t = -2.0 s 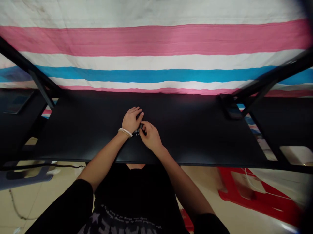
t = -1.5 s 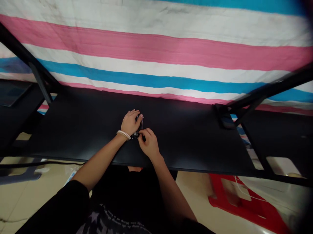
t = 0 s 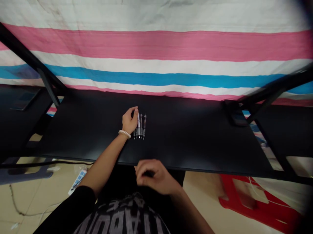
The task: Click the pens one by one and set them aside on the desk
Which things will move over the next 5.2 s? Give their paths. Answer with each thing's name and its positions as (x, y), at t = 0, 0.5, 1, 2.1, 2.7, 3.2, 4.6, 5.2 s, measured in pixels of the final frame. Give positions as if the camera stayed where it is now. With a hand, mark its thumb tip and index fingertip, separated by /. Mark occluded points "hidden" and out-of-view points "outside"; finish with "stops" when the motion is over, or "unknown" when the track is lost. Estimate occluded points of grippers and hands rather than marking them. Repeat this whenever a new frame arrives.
dark gray click pen: (141, 126) (141, 126) (141, 126) (136, 112) (136, 112) (132, 109) (138, 114) (137, 112)
left hand: (136, 109)/(138, 107) (135, 108)/(138, 107) (134, 107)/(137, 108) (134, 108)/(133, 107) (133, 106)/(129, 103) (124, 102)/(121, 103) (134, 107)/(129, 105) (133, 106)/(128, 105)
right hand: (133, 181)/(137, 183) (147, 132)/(143, 130) (149, 135)/(147, 135) (142, 117)/(142, 116) stops

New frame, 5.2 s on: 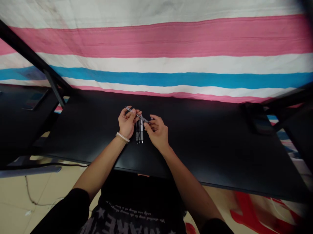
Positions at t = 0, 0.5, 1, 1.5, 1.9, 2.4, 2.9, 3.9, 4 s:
dark gray click pen: (139, 116) (139, 117) (117, 120) (112, 112) (114, 108) (108, 107) stops
dark gray click pen: (152, 129) (152, 129) (152, 129) (152, 129) (153, 129) (150, 121) (140, 117) (137, 115) (137, 115)
left hand: (136, 109)/(131, 108) (136, 109)/(132, 106) (106, 104)/(107, 106) (119, 113)/(102, 96) (116, 113)/(115, 108) (127, 107)/(125, 104) (135, 109)/(134, 108) stops
right hand: (145, 123)/(145, 120) (146, 123)/(144, 127) (149, 121)/(148, 127) (147, 128)/(148, 123) (150, 130)/(148, 126) (149, 122)/(150, 121) (145, 122)/(142, 124) (144, 124)/(145, 122) (145, 123)/(145, 121)

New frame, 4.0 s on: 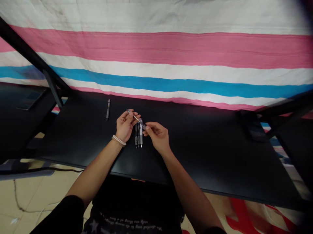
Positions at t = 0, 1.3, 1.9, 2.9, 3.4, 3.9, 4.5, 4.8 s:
dark gray click pen: (138, 120) (137, 120) (118, 124) (121, 114) (110, 109) stops
white click pen: (141, 133) (141, 133) (141, 133) (145, 131) (146, 129) (147, 126) (139, 121) (137, 120)
left hand: (133, 112)/(133, 111) (133, 111)/(133, 110) (109, 104)/(114, 109) (124, 116)/(126, 111) (110, 113)/(106, 107) (131, 113)/(129, 111) (135, 112)/(135, 110) (132, 111)/(132, 109)
right hand: (145, 127)/(144, 125) (144, 127)/(143, 133) (143, 129)/(143, 132) (141, 137)/(141, 138) (145, 134)/(143, 134) (147, 133)/(144, 131) (142, 128)/(141, 128) (142, 128)/(140, 126)

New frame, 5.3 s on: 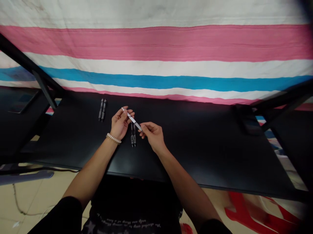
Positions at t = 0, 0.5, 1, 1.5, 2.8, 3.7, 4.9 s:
right hand: (140, 125)/(139, 125) (135, 130)/(140, 129) (136, 129)/(139, 128) (138, 128)/(143, 129) (139, 126)/(140, 124) stops

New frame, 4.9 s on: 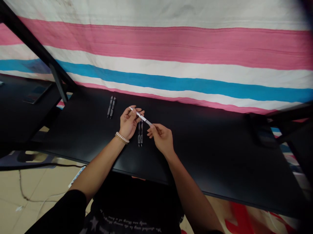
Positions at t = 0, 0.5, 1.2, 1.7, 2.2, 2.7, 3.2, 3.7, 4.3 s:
white click pen: (141, 117) (142, 118) (129, 125) (126, 115) (122, 109) (117, 110) stops
black patterned click pen: (142, 133) (142, 133) (142, 133) (142, 132) (143, 130) (147, 124) (144, 119) stops
left hand: (136, 109)/(135, 107) (137, 109)/(136, 107) (122, 107)/(125, 108) (130, 114)/(131, 104) (121, 112)/(125, 111) (141, 111)/(137, 108) (141, 111)/(140, 107) (138, 109)/(136, 107) (139, 109)/(137, 107)
right hand: (149, 125)/(149, 125) (149, 127)/(148, 125) (150, 127)/(148, 129) (143, 134)/(142, 131) (140, 141)/(141, 142) (146, 130)/(148, 129) (147, 127)/(145, 127) (149, 125)/(146, 124) (147, 126)/(147, 126)

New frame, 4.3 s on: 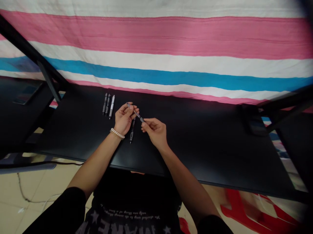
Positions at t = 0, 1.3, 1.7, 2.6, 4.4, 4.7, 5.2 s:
black patterned click pen: (137, 114) (138, 114) (138, 114) (137, 115) (125, 109) (120, 107) (117, 109)
black patterned click pen: (133, 130) (133, 130) (133, 130) (133, 130) (136, 127) (140, 128) (140, 128)
left hand: (134, 106)/(132, 104) (133, 105)/(130, 104) (132, 105)/(130, 104) (134, 105)/(131, 104) (126, 114)/(128, 103) (124, 109)/(124, 102) (118, 108)/(118, 103)
right hand: (142, 122)/(143, 121) (145, 119)/(144, 122) (144, 120)/(143, 126) (144, 121)/(142, 126) (129, 141)/(128, 136) (129, 140)/(132, 137) (131, 138)/(132, 137)

